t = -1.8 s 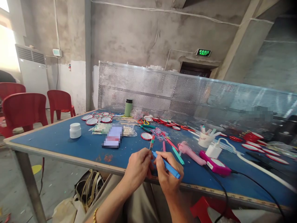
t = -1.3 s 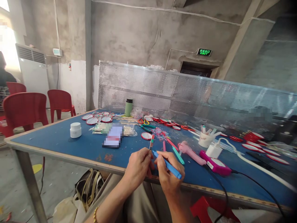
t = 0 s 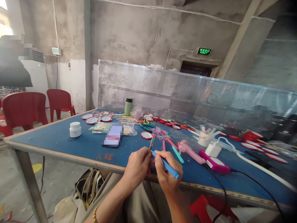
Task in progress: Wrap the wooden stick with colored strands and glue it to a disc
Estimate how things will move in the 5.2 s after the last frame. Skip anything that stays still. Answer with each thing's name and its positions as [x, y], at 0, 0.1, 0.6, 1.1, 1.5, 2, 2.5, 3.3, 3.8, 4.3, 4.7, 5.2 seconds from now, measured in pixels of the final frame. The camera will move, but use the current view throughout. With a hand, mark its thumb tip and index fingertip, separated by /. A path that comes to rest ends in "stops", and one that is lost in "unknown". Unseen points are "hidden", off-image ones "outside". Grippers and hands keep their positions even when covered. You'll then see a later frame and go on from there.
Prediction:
left hand: [151, 154]/[150, 162] [151, 154]/[151, 162] [151, 154]/[151, 163] [152, 153]/[151, 162] [151, 153]/[152, 161] [151, 153]/[152, 161] [151, 153]/[151, 160] [151, 153]/[151, 161] [151, 153]/[151, 161] [151, 153]/[152, 160] [151, 154]/[152, 159] [153, 152]/[153, 156]

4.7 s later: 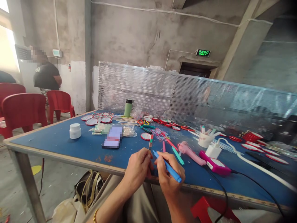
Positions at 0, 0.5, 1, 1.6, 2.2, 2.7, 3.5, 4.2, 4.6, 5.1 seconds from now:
blue marker pen: [168, 167] [172, 165] [178, 159] [176, 155] [175, 158] [175, 158] [175, 159] [173, 160] stops
wooden stick with red and green bands: [151, 144] [151, 144] [154, 137] [152, 139] [154, 142] stops
left hand: [151, 155]/[152, 161] [153, 154]/[153, 157] [154, 147]/[155, 152] [153, 147]/[152, 153] [159, 150]/[158, 156] [159, 150]/[157, 158] [159, 151]/[158, 159] [159, 152]/[156, 162] stops
right hand: [161, 156]/[157, 156] [163, 155]/[159, 154] [169, 150]/[165, 151] [167, 147]/[165, 144] [166, 149]/[162, 147] [166, 149]/[163, 152] [166, 150]/[162, 150] [164, 152]/[160, 156] stops

